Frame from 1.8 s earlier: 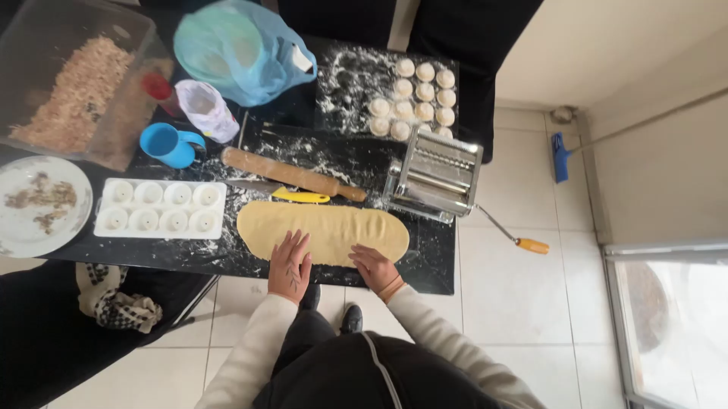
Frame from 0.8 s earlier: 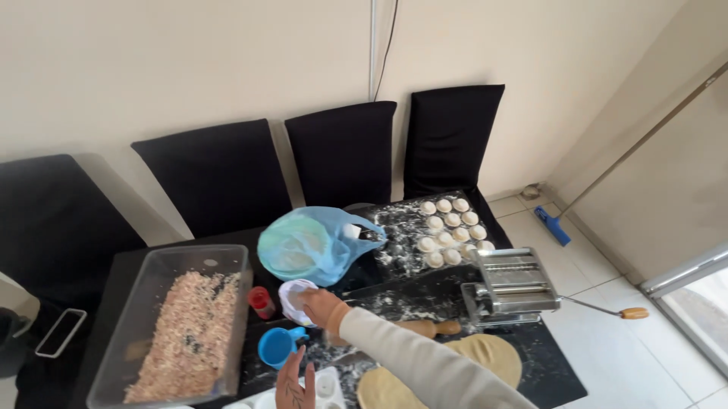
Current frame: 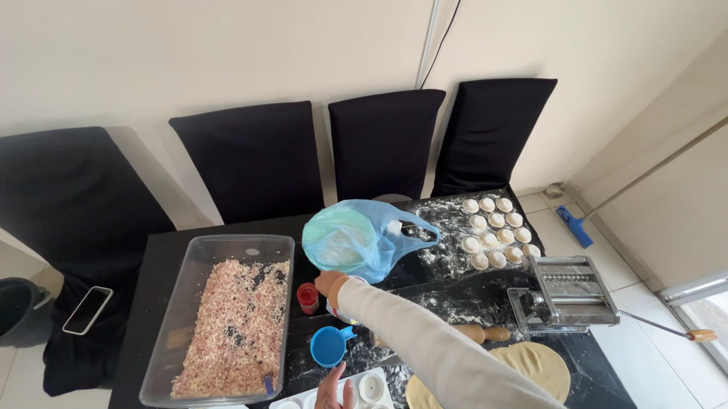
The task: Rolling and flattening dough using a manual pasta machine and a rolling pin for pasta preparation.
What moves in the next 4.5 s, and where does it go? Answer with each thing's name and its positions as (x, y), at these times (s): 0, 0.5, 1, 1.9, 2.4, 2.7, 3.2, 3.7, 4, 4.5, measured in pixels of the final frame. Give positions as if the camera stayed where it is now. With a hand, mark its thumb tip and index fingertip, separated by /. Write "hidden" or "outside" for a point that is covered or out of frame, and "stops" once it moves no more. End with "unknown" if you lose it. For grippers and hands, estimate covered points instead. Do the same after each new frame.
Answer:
left hand: (349, 380)/(341, 363) (346, 380)/(337, 361) (356, 376)/(348, 357) (357, 378)/(349, 362) (355, 379)/(349, 363) (361, 377)/(355, 363) (405, 403)/(398, 391) outside outside (423, 407)/(412, 398)
right hand: (330, 293)/(326, 291) (326, 296)/(323, 291) (347, 313)/(352, 313) (356, 311)/(357, 310) (348, 287)/(350, 287) (403, 289)/(397, 287) (490, 324)/(485, 322) (471, 342)/(470, 341) (481, 352)/(477, 351) (496, 340)/(496, 340)

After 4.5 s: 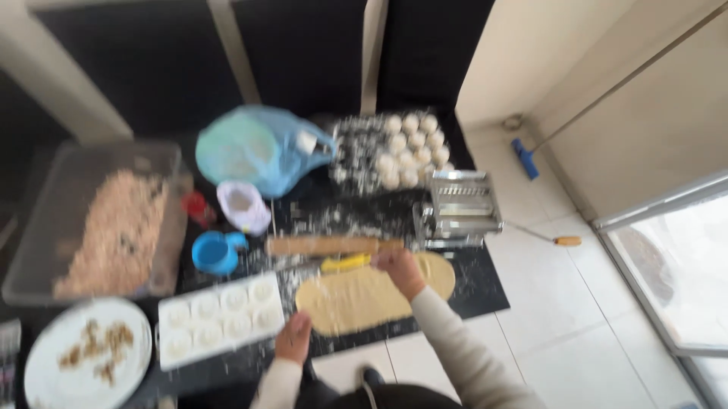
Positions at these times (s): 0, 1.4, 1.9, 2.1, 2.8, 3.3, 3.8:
left hand: (310, 320)/(305, 313) (314, 326)/(311, 319) (316, 324)/(313, 316) (314, 329)/(311, 321) (313, 328)/(310, 320) (309, 324)/(306, 316) (287, 305)/(285, 298)
right hand: (373, 261)/(375, 262) (395, 282)/(401, 278) (401, 283)/(401, 282) (436, 265)/(435, 264) (429, 272)/(431, 264) (409, 284)/(411, 281) (350, 245)/(349, 239)

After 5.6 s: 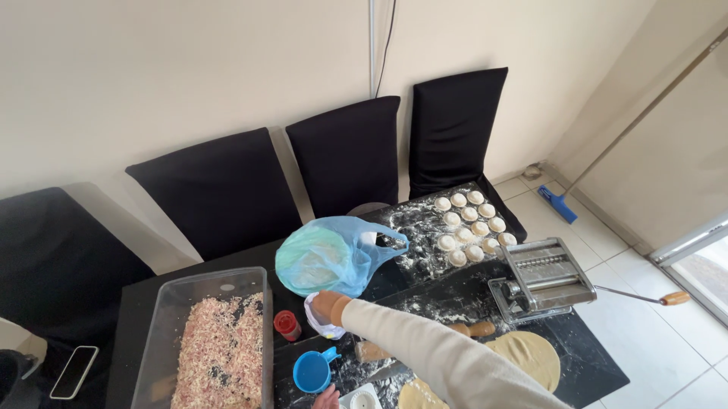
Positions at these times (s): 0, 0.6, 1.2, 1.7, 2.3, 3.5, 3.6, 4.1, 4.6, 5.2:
rolled sheet of pasta dough: (487, 370) (487, 370) (487, 370) (487, 370) (487, 370) (487, 370) (498, 396) (507, 389) (476, 395) outside
left hand: (336, 408)/(335, 391) (358, 406)/(355, 393) outside outside outside outside outside (434, 408)/outside (406, 401)/(390, 400) (431, 408)/(417, 403)
right hand: (314, 312)/(321, 311) (423, 316)/(422, 315) (509, 385)/(507, 379) outside/(495, 405) (538, 357)/(535, 354) (586, 379)/(591, 375) (585, 374)/(580, 367) (557, 361)/(555, 342) (512, 345)/(516, 327) (514, 370)/(516, 349)

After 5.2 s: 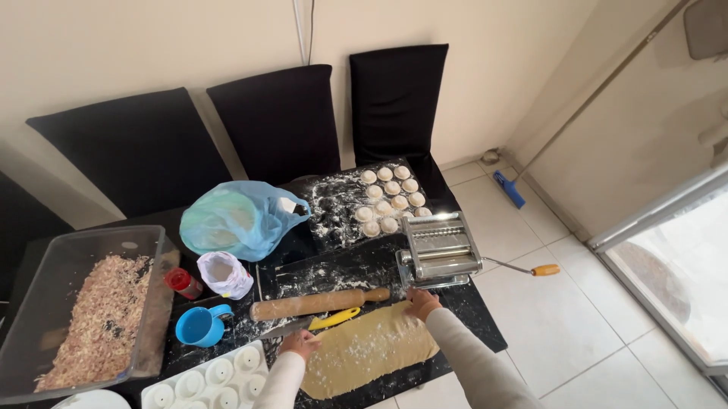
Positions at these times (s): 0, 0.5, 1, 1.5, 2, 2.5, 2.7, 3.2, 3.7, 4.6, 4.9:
rolled sheet of pasta dough: (366, 348) (370, 351) (369, 349) (365, 341) (356, 301) (369, 340) (352, 344) stops
left hand: (322, 343)/(312, 339) (322, 349)/(314, 346) (320, 347)/(312, 340) (319, 341)/(310, 336) (305, 333)/(301, 327) (329, 392)/(325, 386) (337, 378)/(334, 361) (359, 380)/(351, 347) (405, 380)/(401, 345) (424, 387)/(422, 344) (423, 382)/(415, 343)
right hand: (403, 314)/(409, 297) (410, 316)/(412, 304) (412, 321)/(416, 313) (410, 310)/(413, 301) (422, 297)/(423, 291) (439, 338)/(430, 334) (433, 336)/(425, 324) (408, 333)/(418, 308) (425, 323)/(433, 322) (421, 335)/(424, 333) (418, 332)/(422, 330)

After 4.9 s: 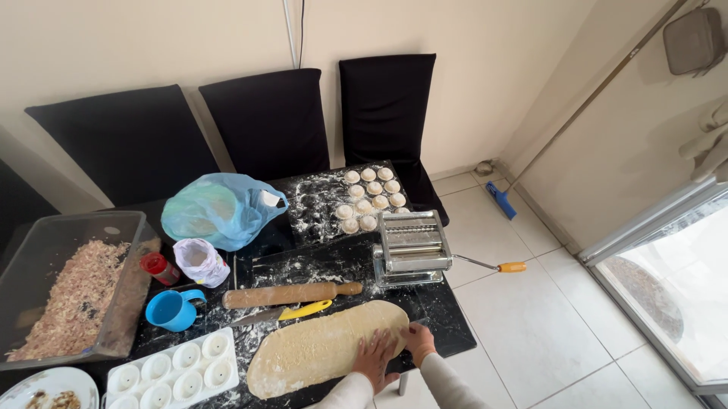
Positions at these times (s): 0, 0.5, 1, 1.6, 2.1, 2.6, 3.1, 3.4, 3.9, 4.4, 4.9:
left hand: (400, 376)/(394, 337) (402, 376)/(397, 336) (402, 376)/(398, 336) (376, 353)/(366, 322) (358, 336)/(347, 310) (370, 270)/(363, 261) (372, 241)/(371, 244) (369, 241)/(370, 250) (368, 243)/(366, 262) (370, 244)/(369, 252) (372, 241)/(372, 247)
right hand: (400, 328)/(405, 327) (401, 322)/(401, 322) (398, 326)/(401, 318) (393, 327)/(397, 318) (407, 316)/(416, 310) (408, 267)/(415, 256) (409, 235)/(413, 227) (411, 232)/(414, 223) (410, 234)/(412, 226) stops

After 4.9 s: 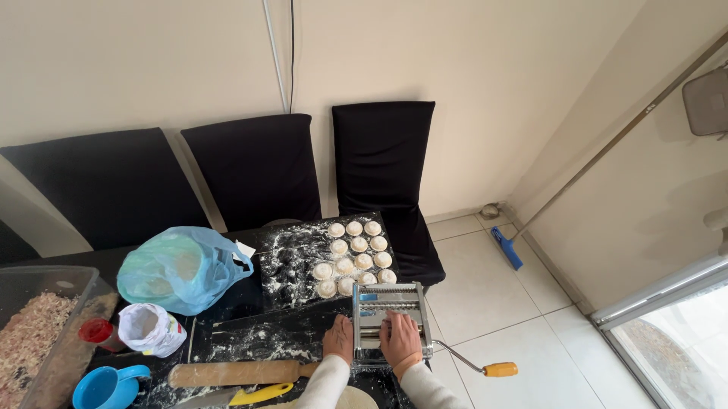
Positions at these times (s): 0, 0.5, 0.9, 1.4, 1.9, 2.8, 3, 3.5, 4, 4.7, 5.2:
rolled sheet of pasta dough: (347, 402) (347, 402) (347, 402) (347, 402) (347, 402) (347, 402) (347, 402) (347, 402) outside outside outside
left hand: (346, 317)/(347, 322) (348, 320)/(349, 320) (355, 349)/(342, 324) (316, 360)/(329, 347) (230, 408)/(246, 383) outside outside outside outside outside outside/(245, 396)
right hand: (384, 322)/(387, 312) (383, 324)/(386, 313) (383, 330)/(385, 319) (309, 390)/(307, 359) (307, 403)/(313, 385) (360, 398)/(375, 382) (358, 401)/(375, 385) (370, 398)/(387, 387) (372, 390)/(381, 390) (348, 396)/(358, 394) (328, 390)/(337, 378)

